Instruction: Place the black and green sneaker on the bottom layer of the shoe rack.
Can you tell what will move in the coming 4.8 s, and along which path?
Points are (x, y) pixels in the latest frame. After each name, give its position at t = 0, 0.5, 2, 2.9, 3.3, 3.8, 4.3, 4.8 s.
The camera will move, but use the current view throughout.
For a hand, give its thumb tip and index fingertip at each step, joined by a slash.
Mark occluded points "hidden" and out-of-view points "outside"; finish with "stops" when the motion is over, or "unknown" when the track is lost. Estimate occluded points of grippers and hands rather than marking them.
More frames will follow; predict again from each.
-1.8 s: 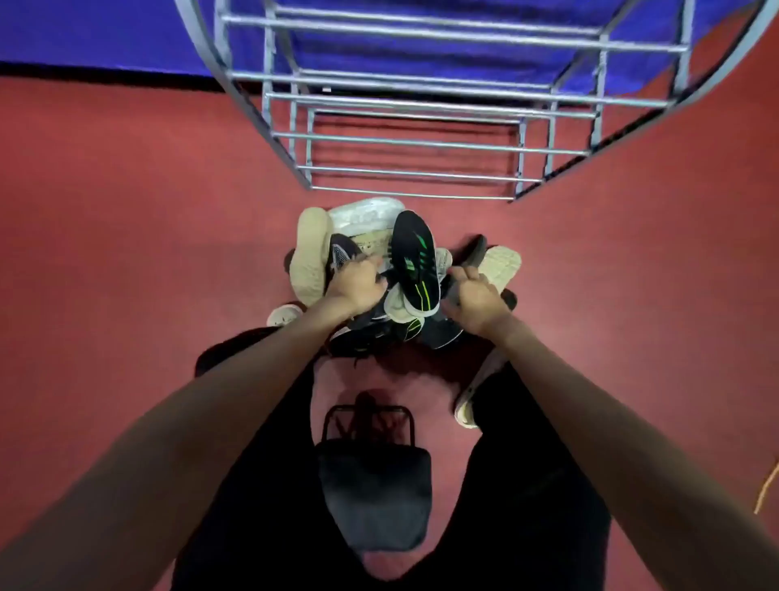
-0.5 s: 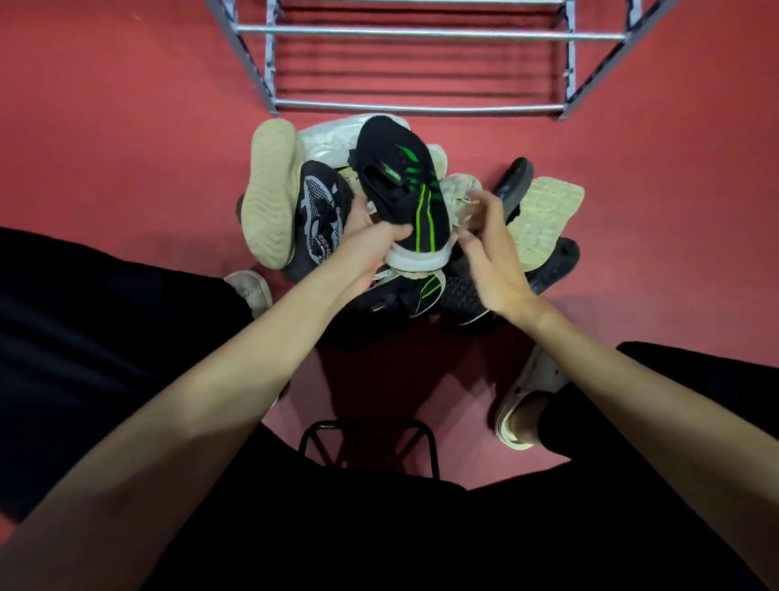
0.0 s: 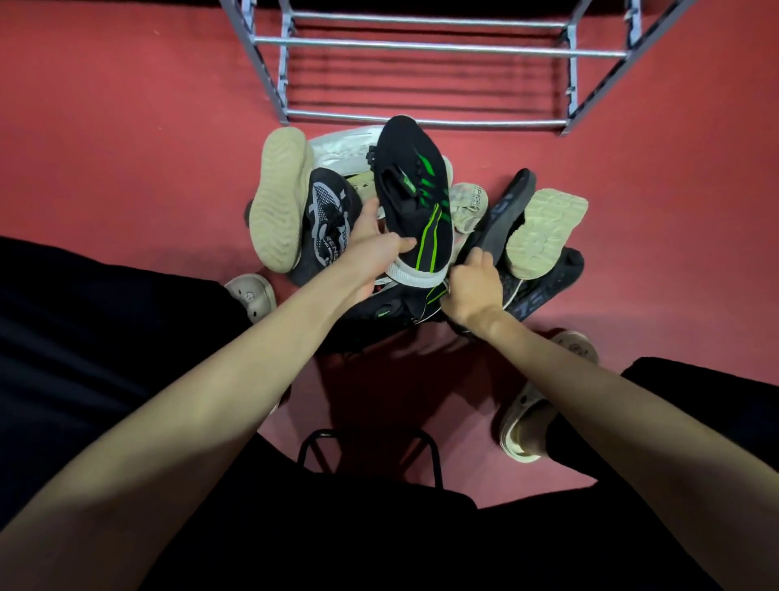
black sneaker with green stripes: (413, 201) (405, 218) (443, 190) (336, 199) (400, 160) (467, 122) (498, 72) (495, 74)
black sneaker with green stripes: (402, 306) (402, 306) (402, 306) (430, 214) (506, 172) (539, 111) (558, 64) (545, 69)
left hand: (411, 251)/(400, 206) (397, 264)/(395, 216) (386, 218)/(406, 243) (336, 263)/(341, 233) (390, 213)/(397, 195) (451, 165)/(464, 143) (488, 119)/(493, 101) (483, 119)/(486, 105)
right hand: (445, 297)/(458, 282) (419, 299)/(438, 282) (484, 234)/(494, 228) (387, 281)/(450, 251) (487, 230)/(542, 197) (520, 152)/(565, 131) (532, 103)/(572, 88) (521, 112)/(554, 94)

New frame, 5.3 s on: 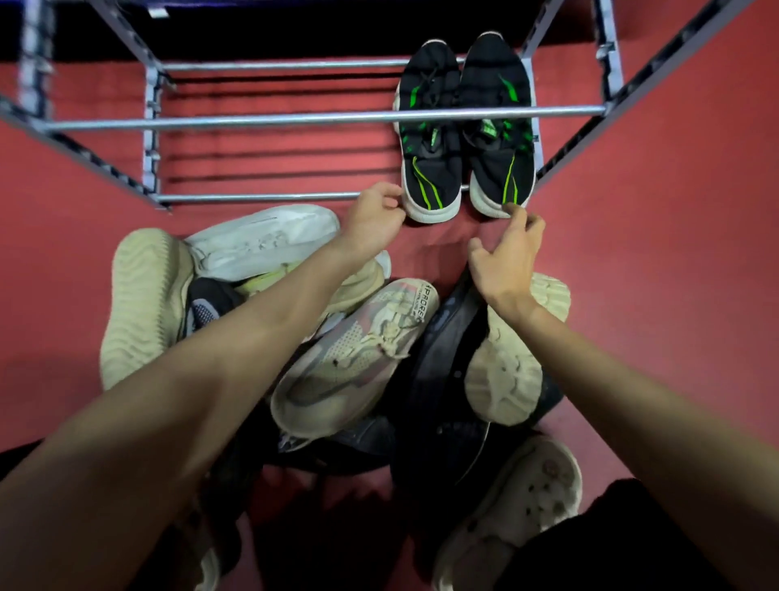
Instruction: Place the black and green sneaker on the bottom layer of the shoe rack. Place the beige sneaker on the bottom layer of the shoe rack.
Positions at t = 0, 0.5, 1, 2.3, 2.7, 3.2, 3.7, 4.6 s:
beige sneaker with pink and grey trim: (354, 359) (354, 359) (331, 370) (353, 375) (347, 379) (284, 376) (284, 415) (164, 227)
beige sneaker with pink and grey trim: (514, 353) (514, 353) (514, 353) (521, 356) (551, 358) (458, 367) (433, 400) (310, 196)
left hand: (399, 212)/(403, 194) (316, 367)/(301, 336) (268, 374)/(276, 346) (335, 390)/(349, 361) (330, 387)/(349, 365) (266, 391)/(281, 355) (272, 399)/(287, 374) (183, 292)/(200, 241)
right hand: (475, 241)/(503, 210) (388, 371)/(395, 311) (378, 414)/(376, 320) (455, 394)/(516, 359) (560, 360)/(541, 351) (533, 387)/(469, 353) (480, 413)/(459, 409) (346, 248)/(346, 237)

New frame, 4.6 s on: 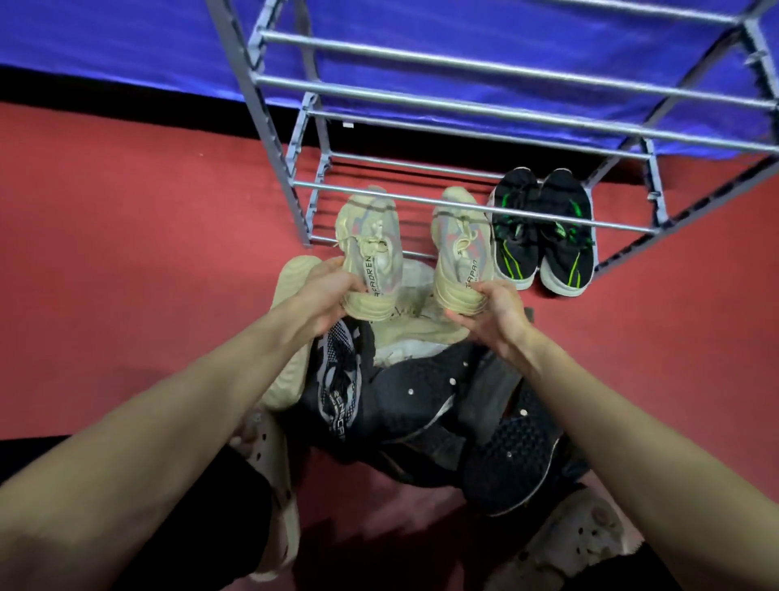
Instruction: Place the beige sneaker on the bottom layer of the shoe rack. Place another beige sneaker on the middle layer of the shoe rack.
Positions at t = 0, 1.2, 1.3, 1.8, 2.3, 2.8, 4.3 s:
beige sneaker with pink and grey trim: (370, 252) (358, 194) stops
beige sneaker with pink and grey trim: (463, 250) (401, 201) (400, 201) (406, 197) stops
beige sneaker with ribbed sole: (290, 335) (290, 335) (290, 335) (290, 335) (290, 323) (354, 262) (366, 286)
left hand: (363, 296)/(373, 267) (348, 227)/(342, 215) (344, 225)/(336, 214) (324, 255)/(327, 235) (316, 325)/(269, 311) (393, 307)/(352, 251) (345, 288)/(334, 297)
right hand: (466, 289)/(466, 282) (402, 240)/(404, 236) (403, 241)/(401, 239) (403, 285)/(402, 272) (427, 347)/(426, 321) (424, 309)/(405, 326) (424, 353)/(441, 311)

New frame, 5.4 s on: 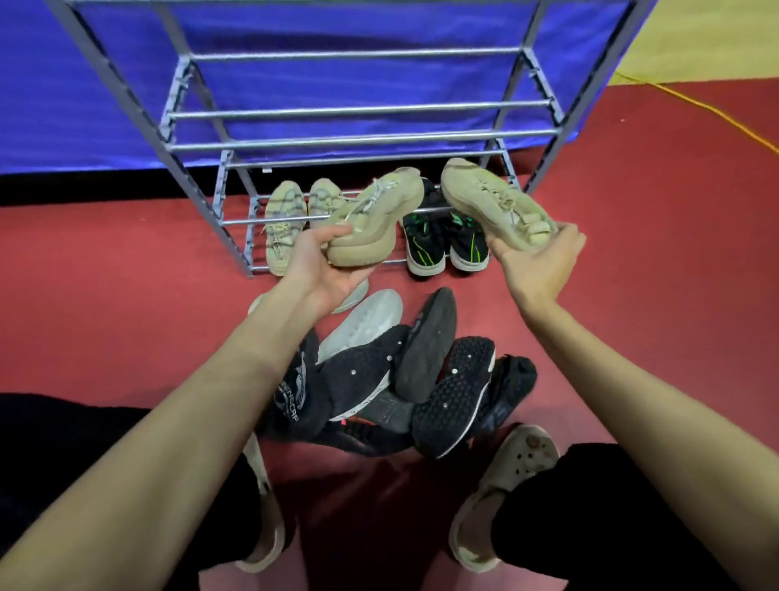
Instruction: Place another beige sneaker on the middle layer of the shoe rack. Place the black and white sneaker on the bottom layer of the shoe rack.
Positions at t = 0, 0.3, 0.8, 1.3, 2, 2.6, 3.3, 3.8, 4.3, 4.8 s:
beige sneaker with ribbed sole: (374, 217) (410, 189) (425, 168) (437, 163) stops
beige sneaker with ribbed sole: (497, 206) (487, 175) (488, 160) stops
black sneaker with white pattern: (298, 390) (298, 390) (298, 390) (298, 390) (298, 390) (298, 390) (294, 360) (337, 325) (359, 330) (334, 323)
white knit sneaker with black sole: (454, 396) (454, 396) (454, 396) (454, 396) (454, 396) (454, 396) (454, 396) (454, 396) (454, 386) (442, 331)
left hand: (357, 236)/(366, 226) (403, 210)/(407, 205) (424, 207)/(426, 197) (443, 205)/(440, 197) (430, 204)/(426, 200) (315, 328)/(320, 318) (284, 367)/(282, 366) (333, 354)/(337, 354) (345, 366)/(342, 364) (320, 352)/(328, 349)
right hand: (488, 231)/(542, 230) (477, 198)/(523, 199) (470, 178)/(510, 186) (479, 213)/(510, 191) (478, 236)/(506, 210) (394, 358)/(398, 332) (305, 375)/(315, 379) (383, 335)/(379, 348) (438, 400)/(457, 398) (450, 387)/(441, 356)

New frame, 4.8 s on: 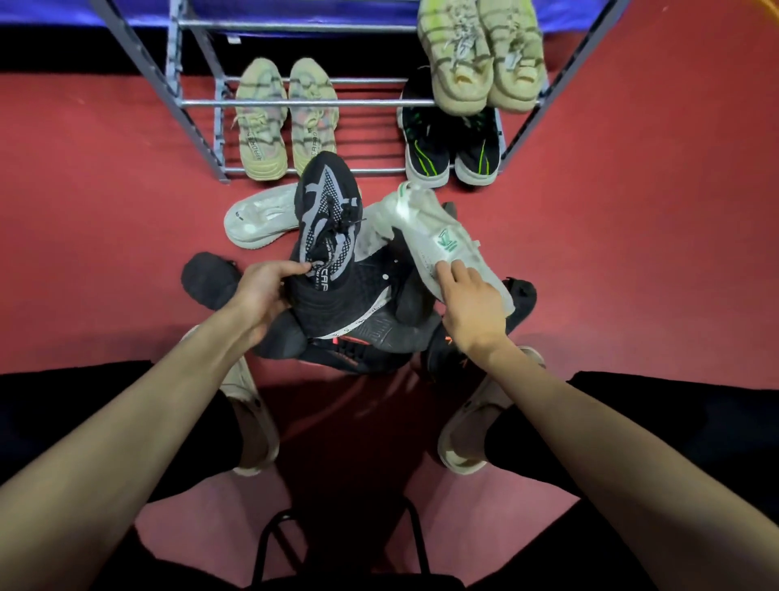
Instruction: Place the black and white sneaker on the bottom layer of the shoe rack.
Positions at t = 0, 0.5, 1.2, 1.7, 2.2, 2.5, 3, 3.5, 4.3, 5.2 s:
black sneaker with white pattern: (326, 234) (285, 245) (189, 248) (309, 235) (326, 247) (327, 230) (355, 231) (368, 188) (337, 142) (295, 39)
black sneaker with white pattern: (231, 296) (231, 296) (231, 296) (231, 296) (239, 300) (203, 267) (268, 266) (257, 168) (267, 164) (215, 33)
white knit sneaker with black sole: (448, 250) (416, 260) (412, 254) stops
left hand: (311, 268)/(320, 265) (272, 281)/(280, 276) (183, 304)/(184, 297) (255, 266)/(266, 282) (267, 278)/(224, 316) (174, 239)/(216, 266) (235, 263)/(247, 285) (157, 138)/(257, 209) (248, 171)/(240, 161) (188, 55)/(202, 59)
right hand: (452, 311)/(444, 278) (400, 319)/(395, 270) (305, 311)/(308, 281) (307, 237)/(312, 237) (328, 254)/(333, 247) (342, 245)/(336, 232) (377, 236)/(355, 206) (384, 213)/(366, 188) (353, 129)/(337, 143) (307, 35)/(314, 53)

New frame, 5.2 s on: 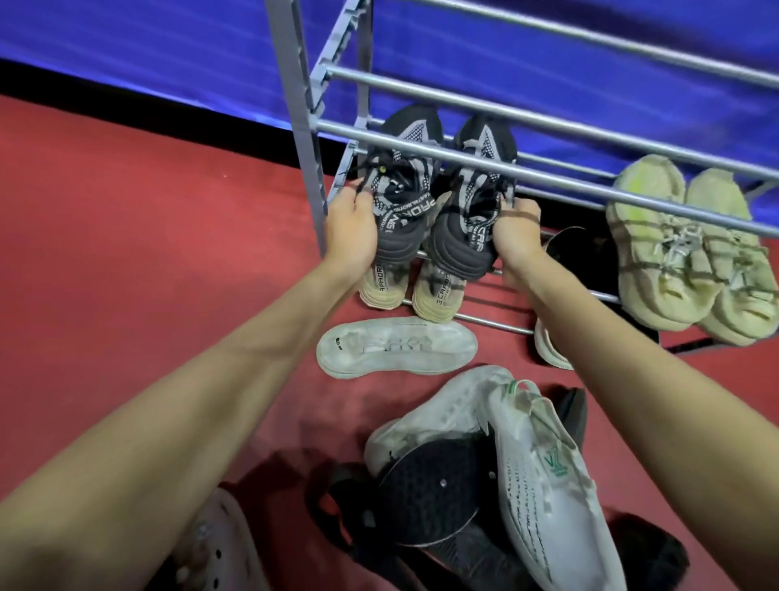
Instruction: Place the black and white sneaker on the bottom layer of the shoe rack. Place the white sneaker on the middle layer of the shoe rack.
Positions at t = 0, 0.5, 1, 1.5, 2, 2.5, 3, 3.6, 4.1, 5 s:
white knit sneaker with black sole: (551, 487) (551, 487) (551, 487) (551, 487) (548, 485) (622, 446) (631, 478) (674, 583) (519, 451) (488, 414)
white knit sneaker with black sole: (435, 490) (435, 490) (435, 490) (435, 490) (447, 485) (468, 486) (452, 485) (411, 571) (409, 476) (408, 460)
left hand: (363, 195)/(377, 205) (361, 184)/(365, 176) (366, 250)/(359, 231) (439, 438)/(449, 424) (453, 547)/(420, 437) (468, 480)/(422, 470) (438, 449)/(403, 462) (464, 501)/(388, 507) (415, 390)/(383, 359) (409, 515)/(345, 476)
right hand: (490, 197)/(485, 211) (482, 195)/(477, 208) (491, 281)/(492, 257) (569, 483)/(590, 461) (574, 541)/(576, 536) (663, 509)/(646, 505) (703, 523)/(691, 480) (727, 502)/(732, 499) (510, 370)/(529, 382) (456, 486)/(502, 440)

